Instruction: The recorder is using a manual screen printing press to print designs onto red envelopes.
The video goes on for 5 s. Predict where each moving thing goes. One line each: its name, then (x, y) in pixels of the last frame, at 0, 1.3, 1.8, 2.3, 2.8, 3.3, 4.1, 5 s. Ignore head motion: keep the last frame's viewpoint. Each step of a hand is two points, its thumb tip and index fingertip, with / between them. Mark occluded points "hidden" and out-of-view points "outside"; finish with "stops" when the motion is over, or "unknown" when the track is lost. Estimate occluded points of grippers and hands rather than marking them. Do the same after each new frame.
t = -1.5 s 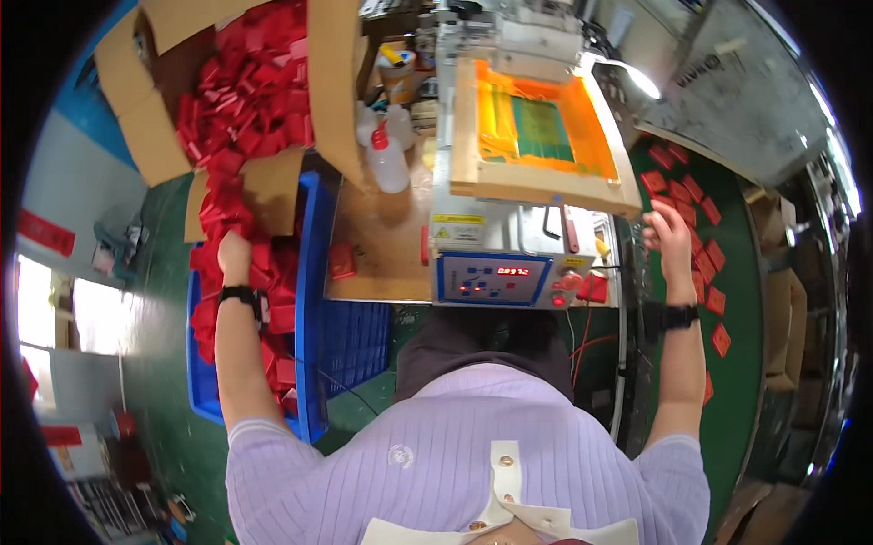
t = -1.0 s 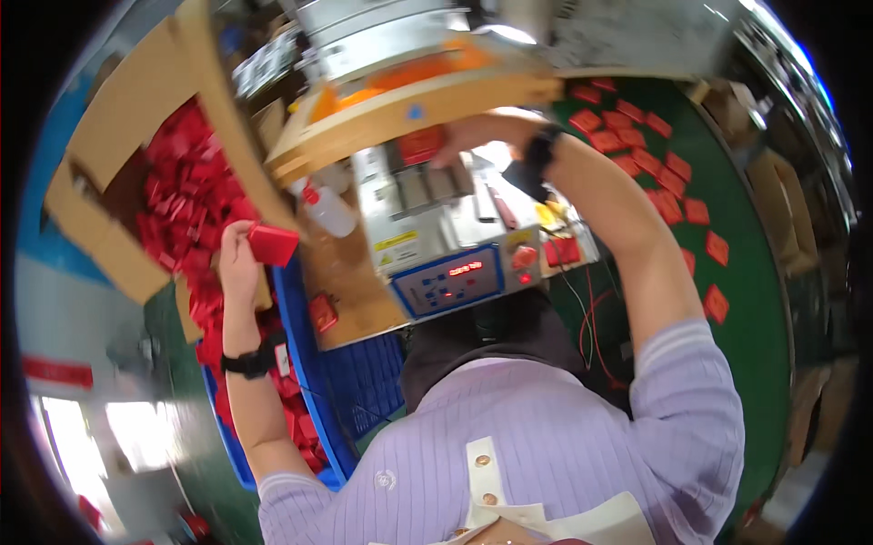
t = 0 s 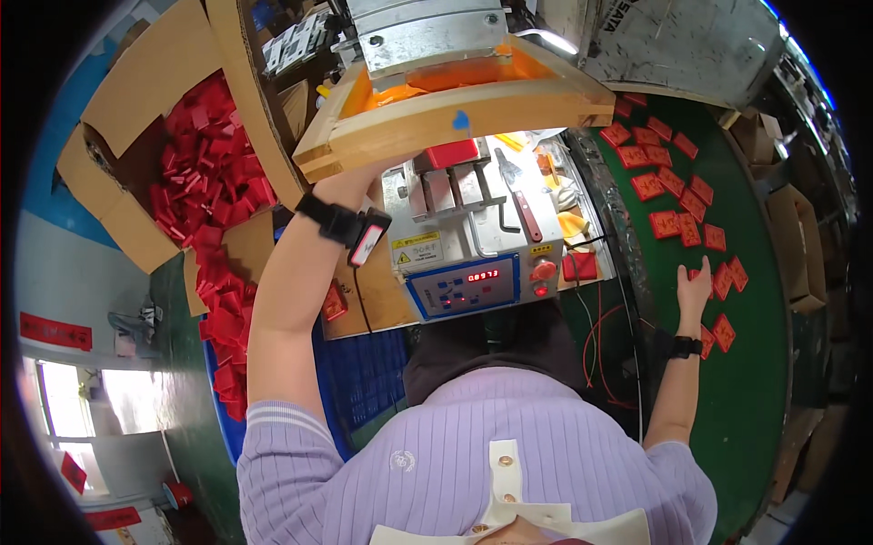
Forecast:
red envelope box: (453, 153) hidden (456, 140) (544, 167) (668, 261) hidden hidden hidden
red envelope box: hidden hidden hidden (253, 321) (400, 186) (465, 151) hidden (458, 146)
left hand: (425, 105)/(428, 104) (273, 328)/(257, 329) (265, 335)/(250, 327) (240, 307)/(232, 304) (371, 157)/(380, 145) (474, 127)/(472, 114) (279, 300)/(252, 293) (390, 219)/(366, 153)
right hand: (685, 267)/(707, 257) (619, 212)/(618, 201) (506, 162)/(500, 117) (535, 204)/(553, 139) (666, 260)/(690, 246) (646, 237)/(663, 218) (628, 212)/(631, 195) (470, 162)/(452, 113)

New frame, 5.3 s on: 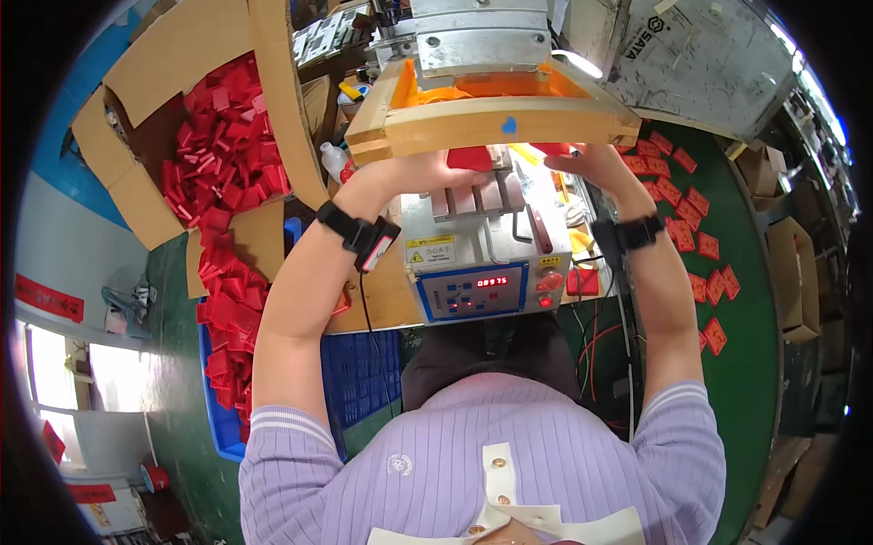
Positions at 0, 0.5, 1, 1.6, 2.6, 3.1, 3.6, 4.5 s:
red envelope box: (551, 147) (629, 244) (680, 324) (697, 314) stops
red envelope box: (469, 158) (492, 164) hidden hidden (582, 181) (675, 299) stops
red envelope box: hidden hidden hidden hidden (268, 254) (342, 218) (473, 161) hidden
left hand: (481, 185)/(473, 150) (491, 247)/(510, 216) (325, 252)/(325, 246) (282, 291)/(270, 291) (254, 257)/(248, 252) (313, 197)/(321, 183) (454, 111)/(455, 102) (323, 266)/(320, 267)
right hand: (545, 167)/(545, 133) (607, 266)/(634, 227) (672, 327)/(696, 316) (673, 259)/(687, 243) (559, 212)/(587, 159) (660, 304)/(684, 294) (645, 276)/(654, 266) (656, 265)/(658, 256)

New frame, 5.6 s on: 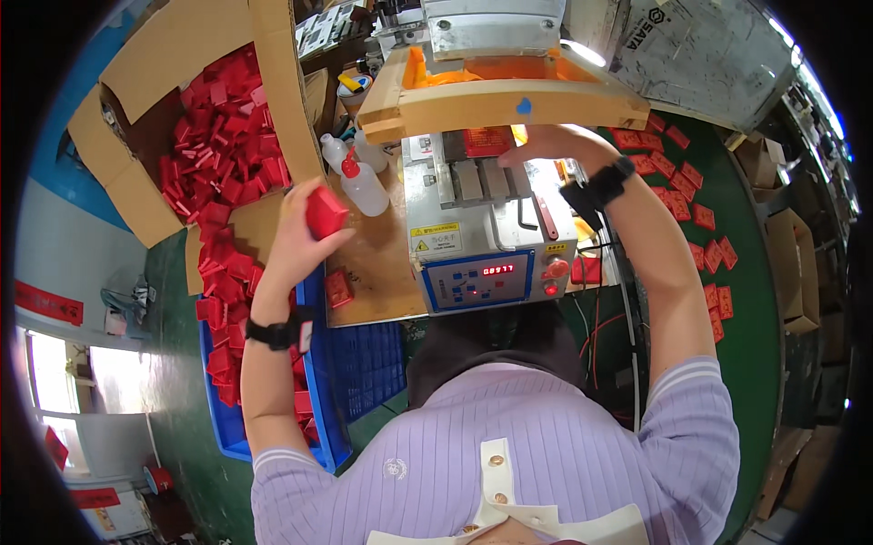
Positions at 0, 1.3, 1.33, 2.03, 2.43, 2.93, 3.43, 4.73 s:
red envelope box: (487, 140) (697, 347) (699, 346) hidden hidden hidden (697, 341) (697, 341)
red envelope box: (325, 213) hidden hidden hidden (481, 142) (662, 223) (716, 311) (709, 304)
left hand: (345, 229)/(315, 179) (359, 264)/(362, 270) (347, 264)/(350, 264) (284, 316)/(283, 290) (276, 313)/(280, 303) (268, 299)/(266, 288) (343, 197)/(366, 162) (336, 242)/(336, 245)
right hand: (503, 160)/(498, 112) (690, 340)/(712, 333) (692, 343)/(714, 339) (616, 175)/(622, 153) (493, 161)/(478, 115) (646, 243)/(675, 203) (710, 309)/(732, 304) (632, 236)/(634, 228)

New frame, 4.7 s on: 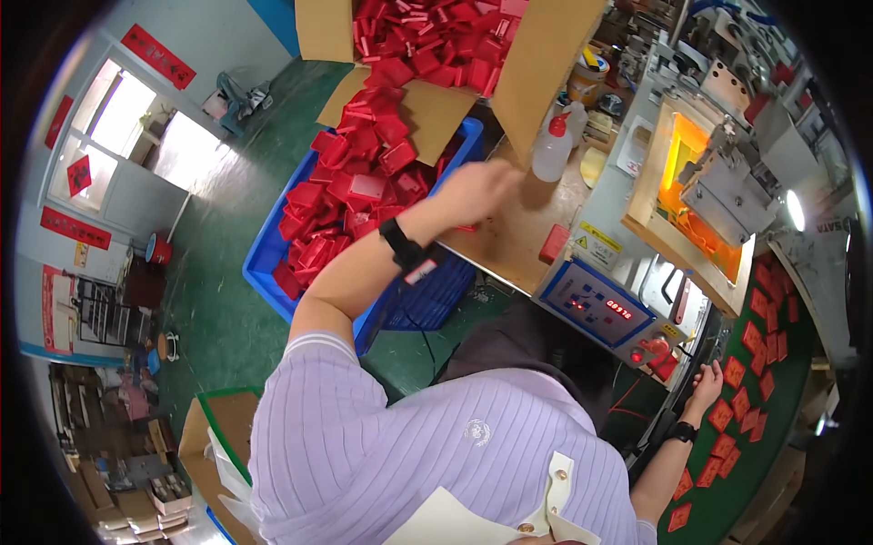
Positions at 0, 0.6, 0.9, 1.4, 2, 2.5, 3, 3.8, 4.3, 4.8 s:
red envelope box: hidden hidden hidden (720, 221) (695, 444) (705, 448) stops
red envelope box: hidden hidden (407, 143) (456, 143) (598, 168) (687, 211) hidden hidden (690, 206) (737, 255)
red envelope box: hidden hidden hidden hidden hidden hidden hidden hidden (515, 139) (689, 207)
left hand: (516, 180)/(509, 181) (402, 168)/(388, 149) (404, 156)/(399, 140) (447, 139)/(448, 123) (599, 134)/(607, 127) (703, 198)/(704, 176) (616, 318)/(599, 314) (398, 149)/(399, 142) (497, 117)/(509, 103) (699, 163)/(694, 150)
right hand: (708, 366)/(714, 360) (713, 360)/(718, 353) (735, 289)/(742, 276) (697, 239)/(721, 193) (685, 440)/(706, 452) (711, 410)/(729, 411) (711, 387)/(724, 378) (730, 358)/(740, 347) (703, 239)/(722, 207) (724, 268)/(744, 239)

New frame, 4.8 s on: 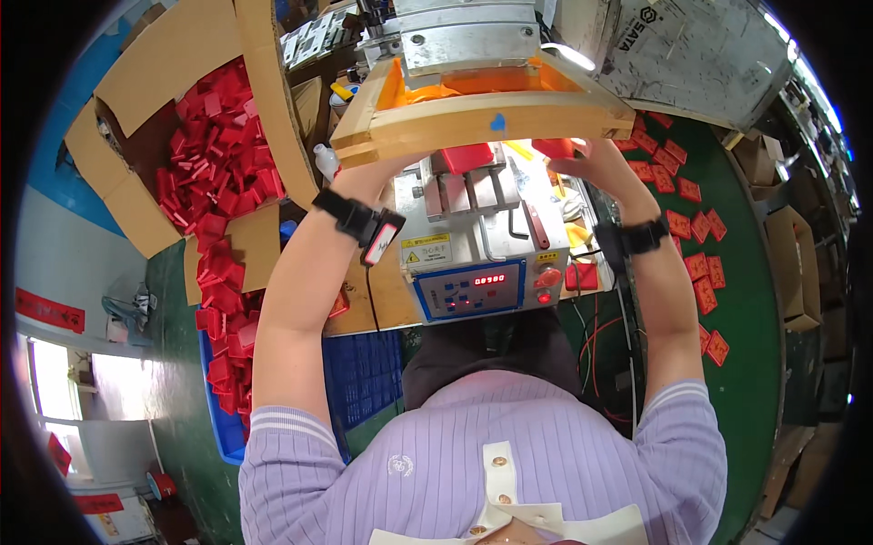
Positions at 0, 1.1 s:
red envelope box: (554, 147) (685, 328)
left hand: (441, 117)/(437, 108) (343, 270)/(347, 271)
right hand: (548, 169)/(550, 128) (674, 331)/(701, 319)

